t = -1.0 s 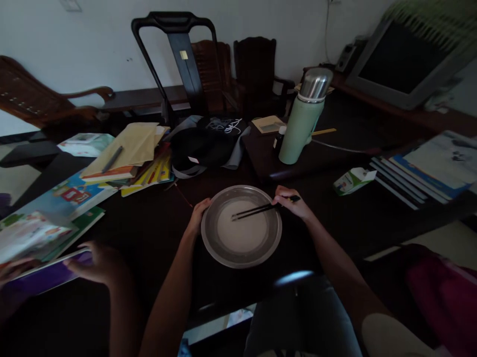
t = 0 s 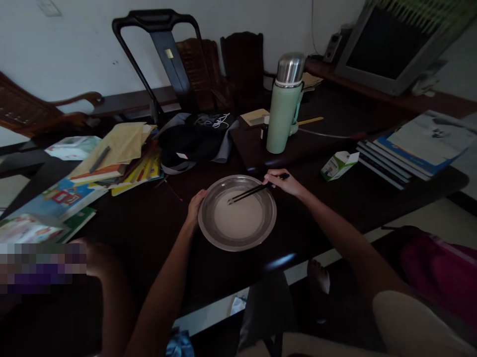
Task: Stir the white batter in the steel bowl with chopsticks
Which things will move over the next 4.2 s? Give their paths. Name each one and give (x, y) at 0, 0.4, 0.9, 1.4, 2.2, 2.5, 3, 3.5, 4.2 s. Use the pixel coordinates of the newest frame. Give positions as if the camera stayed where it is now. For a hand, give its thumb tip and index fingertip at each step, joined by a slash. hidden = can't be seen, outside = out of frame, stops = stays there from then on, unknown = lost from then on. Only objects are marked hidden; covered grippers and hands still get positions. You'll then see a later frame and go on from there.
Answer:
pair of black chopsticks: (258, 188) (298, 189) (314, 206) (314, 218) (298, 214) (308, 225) (317, 228) (320, 220) (321, 226)
steel bowl of white batter: (237, 212) (260, 207) (267, 209) stops
left hand: (208, 192)/(204, 199) (229, 189)/(223, 197) (234, 192)/(227, 201) stops
right hand: (265, 176)/(264, 186) (305, 168)/(303, 183) (326, 195)/(317, 207) (325, 210)/(314, 220) (305, 213)/(301, 219) (320, 211)/(314, 225) (328, 212)/(320, 227) (332, 211)/(323, 223) (331, 214)/(324, 225)

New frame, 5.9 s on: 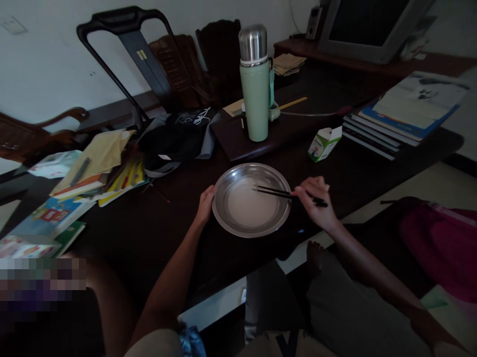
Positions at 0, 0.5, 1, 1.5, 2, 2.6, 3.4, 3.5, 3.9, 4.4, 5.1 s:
pair of black chopsticks: (291, 195) (278, 199) (278, 207) (295, 210) (306, 209) (300, 214) (284, 204) (297, 202) (283, 207) (279, 207) (298, 204)
right hand: (295, 190)/(291, 199) (283, 197)/(282, 205) (284, 205)/(279, 212) (301, 200)/(294, 212) (313, 195)/(305, 210) (308, 196)/(303, 211) (291, 200)/(288, 208) (304, 193)/(299, 203) (289, 205)/(287, 213) (285, 206)/(282, 212) (303, 199)/(298, 209)

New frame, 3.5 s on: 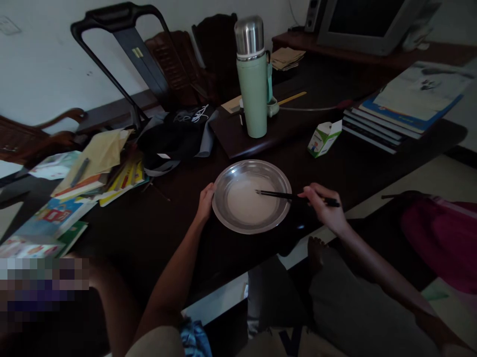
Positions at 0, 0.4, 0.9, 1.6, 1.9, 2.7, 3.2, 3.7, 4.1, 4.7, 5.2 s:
pair of black chopsticks: (297, 197) (283, 203) (279, 203) (298, 200) (276, 206) (296, 206) (294, 209) (297, 209) (301, 207) (302, 211) (312, 204)
right hand: (304, 188)/(299, 199) (289, 200)/(287, 209) (285, 202)/(282, 208) (303, 194)/(299, 205) (283, 204)/(283, 211) (302, 196)/(296, 207) (300, 200)/(295, 211) (303, 199)/(298, 212) (305, 193)/(298, 207) (308, 197)/(303, 213) (319, 190)/(312, 204)

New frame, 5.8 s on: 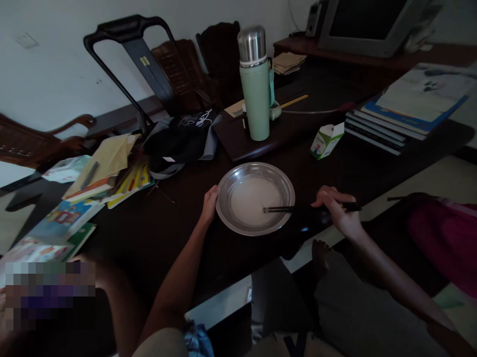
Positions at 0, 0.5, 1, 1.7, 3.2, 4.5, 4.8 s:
pair of black chopsticks: (311, 208) (312, 201) (285, 201) (307, 203) (286, 208) (288, 205) (314, 204)
right hand: (319, 193)/(313, 209) (317, 190)/(309, 204) (293, 196)/(288, 204) (312, 193)/(306, 207) (292, 208)/(291, 212) (292, 206)/(294, 212) (318, 197)/(317, 208)

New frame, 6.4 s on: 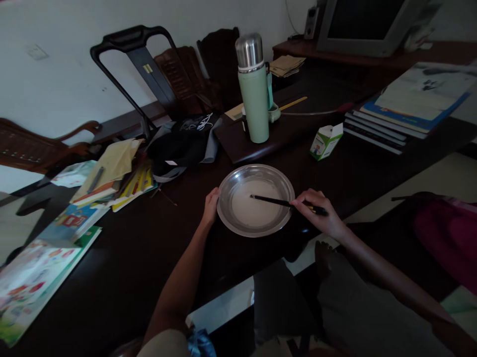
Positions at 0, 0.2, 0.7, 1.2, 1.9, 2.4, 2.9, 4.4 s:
pair of black chopsticks: (288, 203) (304, 199) (289, 204) (281, 210) (278, 205) (283, 213) (286, 216) (288, 216)
right hand: (292, 204)/(295, 210) (307, 196)/(308, 204) (294, 206)/(295, 211) (286, 212)/(288, 219) (283, 210)/(281, 212) (289, 212)/(290, 218) (291, 213)/(292, 220) (294, 211)/(297, 220)

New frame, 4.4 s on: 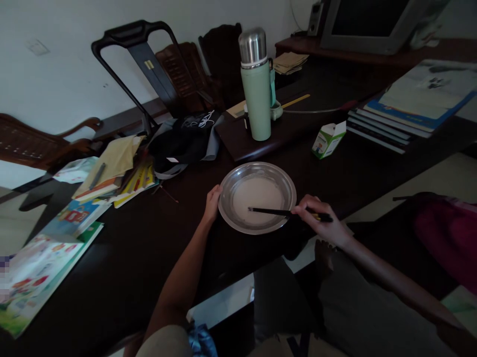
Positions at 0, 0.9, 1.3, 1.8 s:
pair of black chopsticks: (289, 213) (303, 210) (300, 202) (296, 201)
right hand: (295, 209)/(298, 217) (308, 203)/(307, 215) (303, 200)/(305, 208) (298, 202)/(301, 208)

